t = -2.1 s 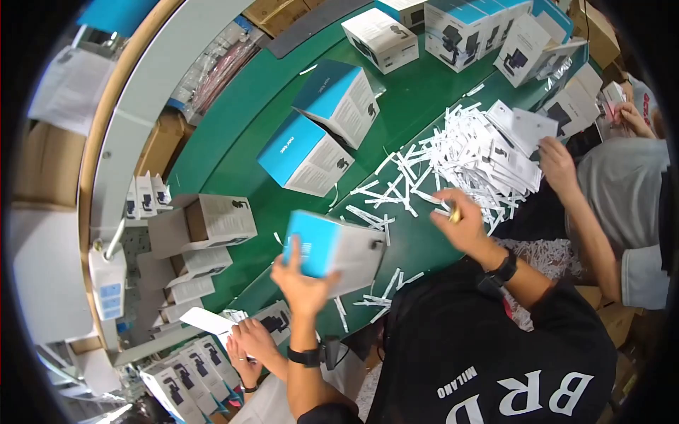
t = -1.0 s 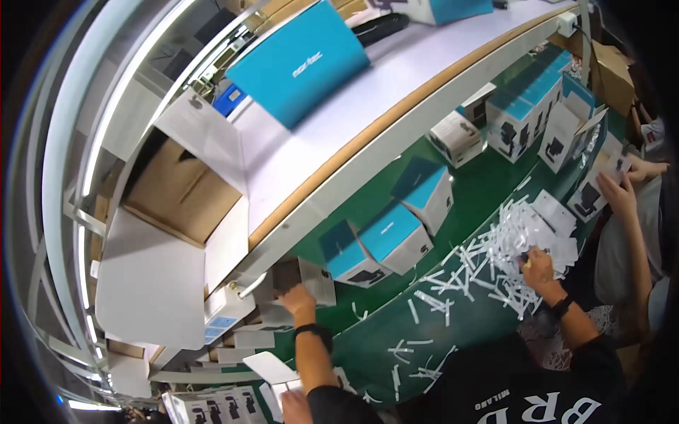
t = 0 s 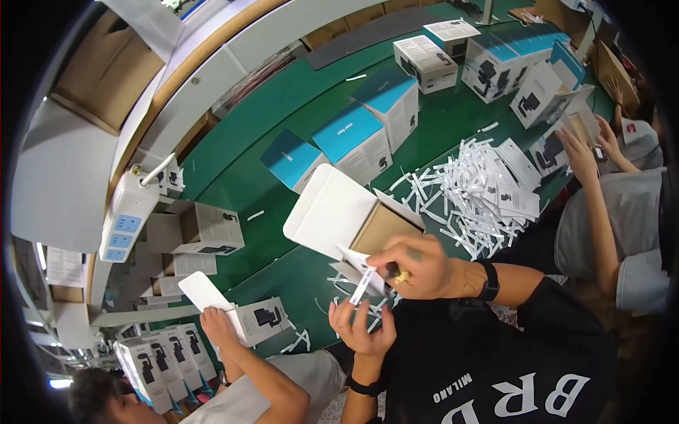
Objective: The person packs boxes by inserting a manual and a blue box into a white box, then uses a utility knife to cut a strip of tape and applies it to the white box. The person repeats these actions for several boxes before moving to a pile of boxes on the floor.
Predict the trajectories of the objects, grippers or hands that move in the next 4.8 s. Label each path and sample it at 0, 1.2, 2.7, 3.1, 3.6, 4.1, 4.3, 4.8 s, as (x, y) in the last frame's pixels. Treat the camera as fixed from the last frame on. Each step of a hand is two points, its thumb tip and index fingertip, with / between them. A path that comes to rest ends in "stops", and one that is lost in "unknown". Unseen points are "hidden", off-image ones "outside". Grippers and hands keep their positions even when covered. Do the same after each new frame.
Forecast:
white product box with blue lid: (371, 231) (381, 236) hidden hidden (398, 235) (379, 235) (371, 238) (361, 243)
yellow utility knife: (397, 275) (476, 225) (423, 206) (426, 212) (399, 227) (370, 243) (358, 240) (354, 252)
left hand: (385, 306)/(371, 302) (369, 290)/(333, 273) unknown
right hand: (379, 269)/(372, 259) (458, 231)/(455, 215) (427, 213)/(423, 204) (434, 224)/(427, 215) (462, 216)/(451, 196) (378, 247)/(382, 245) (370, 246)/(375, 245) (364, 258)/(369, 256)

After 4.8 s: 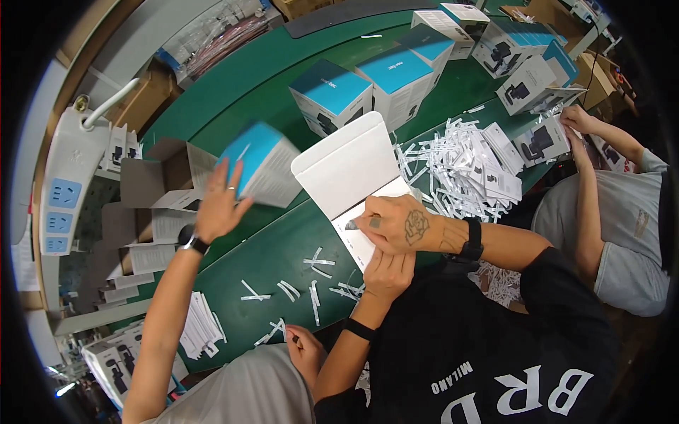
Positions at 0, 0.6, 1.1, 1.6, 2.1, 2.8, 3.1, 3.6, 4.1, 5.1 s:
white product box with blue lid: (366, 212) (377, 216) (373, 211) (391, 216) (404, 225) (406, 220) (408, 217) (411, 218) (404, 218) (399, 217)
yellow utility knife: (354, 224) (349, 271) (417, 145) (469, 210) (456, 230) (486, 216) (472, 216) (487, 216) (453, 233) (439, 260)
left hand: (406, 248)/(408, 242) (407, 261)/(410, 250) (414, 253)/(410, 232) (391, 228)/(388, 215) (415, 237)/(418, 221) (417, 242)/(417, 232) (424, 244)/(423, 235) (423, 246)/(421, 237) (374, 274)/(365, 257) (395, 263)/(390, 235)
right hand: (366, 230)/(371, 228) (364, 273)/(351, 271) (418, 150)/(425, 117) (459, 213)/(458, 195) (449, 234)/(449, 218) (481, 219)/(480, 194) (455, 226)/(455, 196) (463, 224)/(466, 192) (439, 241)/(442, 222) (433, 253)/(431, 244)

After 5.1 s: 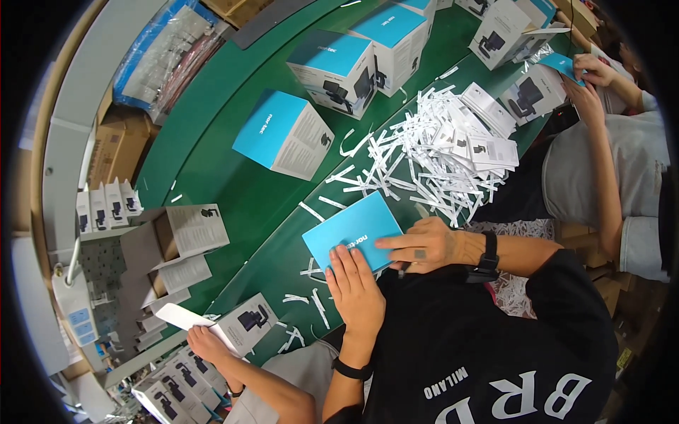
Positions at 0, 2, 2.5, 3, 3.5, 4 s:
white product box with blue lid: (353, 235) (239, 159) (249, 136) stops
white product box with blue lid: (188, 231) (188, 231) (196, 227) (296, 229) (279, 268) (279, 268)
yellow utility knife: (404, 268) (459, 409) (488, 180) (472, 177) (294, 278) (286, 275)
white folded manual: hidden hidden hidden (460, 170) (276, 294) (270, 275)
left hand: (364, 273)/(353, 249) (219, 167)/(205, 171) (191, 246)/(183, 242) (314, 286)/(315, 279) (299, 331)/(293, 327) (302, 322)/(296, 318)

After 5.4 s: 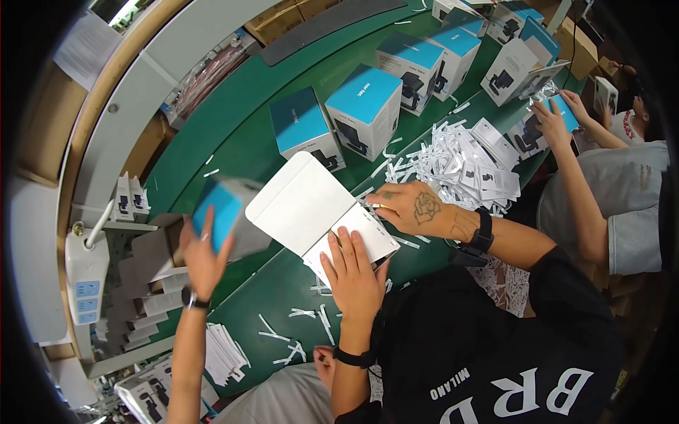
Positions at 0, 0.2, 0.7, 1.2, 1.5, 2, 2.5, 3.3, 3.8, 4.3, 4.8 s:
white product box with blue lid: hidden (345, 233) (347, 236) (332, 245) (330, 244) (327, 248) (330, 246) (333, 263) (342, 256) (348, 260) (363, 260)
yellow utility knife: (371, 205) (371, 207) (391, 236) (342, 253) (324, 255) (331, 264) (324, 259) (387, 184) (403, 184) (378, 206) (427, 249)
right hand: (381, 214)/(372, 201) (385, 219)/(376, 206) (407, 232)/(387, 225) (355, 256)/(335, 249) (341, 260)/(330, 255) (342, 274)/(325, 267) (330, 266)/(321, 256) (375, 188)/(372, 162) (386, 202)/(382, 180) (341, 162)/(333, 149) (423, 254)/(416, 225)

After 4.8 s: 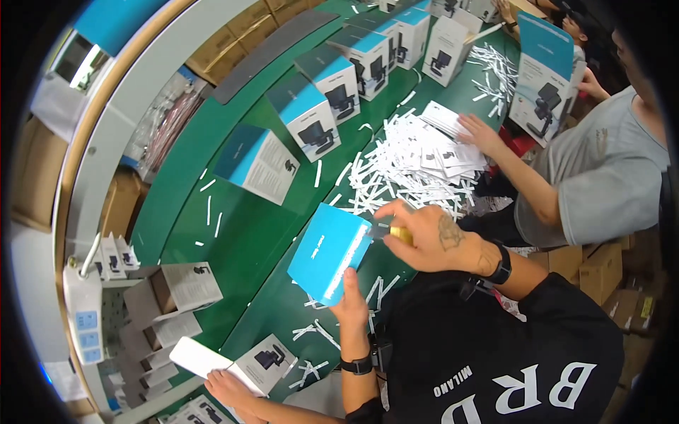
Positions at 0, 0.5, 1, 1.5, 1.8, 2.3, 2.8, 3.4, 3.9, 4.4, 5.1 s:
white product box with blue lid: (331, 254) (339, 254) (341, 254) (346, 256) (350, 254) (355, 248) (351, 245) (346, 243) (354, 231) (268, 166) (268, 150)
white product box with blue lid: (170, 332) (170, 332) (170, 332) (170, 332) (170, 332) (170, 332) (170, 332) (170, 332) (170, 332) (170, 332) (174, 244)
yellow utility knife: (394, 231) (387, 247) (427, 236) (410, 198) (416, 209) (402, 232) (397, 238) (403, 249) (406, 236) (429, 244) (419, 169)
left hand: (347, 270)/(327, 253) (361, 267)/(339, 250) (366, 271)/(345, 258) (367, 277)/(336, 261) (370, 280)/(339, 264) (371, 289)/(361, 280) (358, 285)/(334, 284) (369, 281)/(346, 257) (370, 270)/(344, 230) (292, 182)/(246, 163) (216, 240)/(201, 239)
right hand: (392, 237)/(377, 211) (382, 257)/(359, 228) (417, 226)/(398, 195) (394, 186)/(372, 167) (403, 223)/(377, 200) (394, 260)/(365, 225) (386, 256)/(370, 238) (395, 249)/(382, 246) (391, 245)/(391, 236) (421, 246)/(412, 248) (416, 177)/(414, 162)

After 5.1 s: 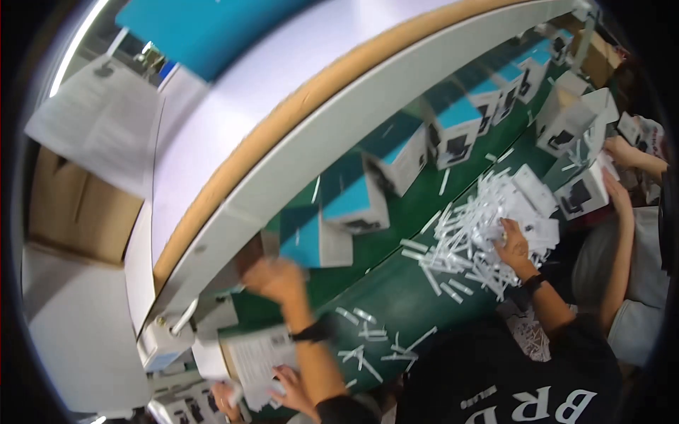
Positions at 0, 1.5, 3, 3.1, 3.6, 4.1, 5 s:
white product box with blue lid: (249, 263) (398, 340) (390, 335) (391, 334) (390, 333) (389, 335) (387, 328)
yellow utility knife: (503, 237) (513, 324) (429, 316) (420, 311) (430, 302) (426, 305) (440, 325)
white folded manual: (490, 231) (472, 335) hidden hidden hidden hidden hidden
left hand: (291, 257)/(274, 252) (428, 379)/(413, 364) (424, 350)/(401, 330) stops
right hand: (497, 245)/(501, 229) (492, 326)/(491, 325) (423, 323)/(426, 307) (425, 318)/(429, 306) (428, 314)/(435, 304) (427, 312)/(428, 303) (437, 332)/(432, 323)

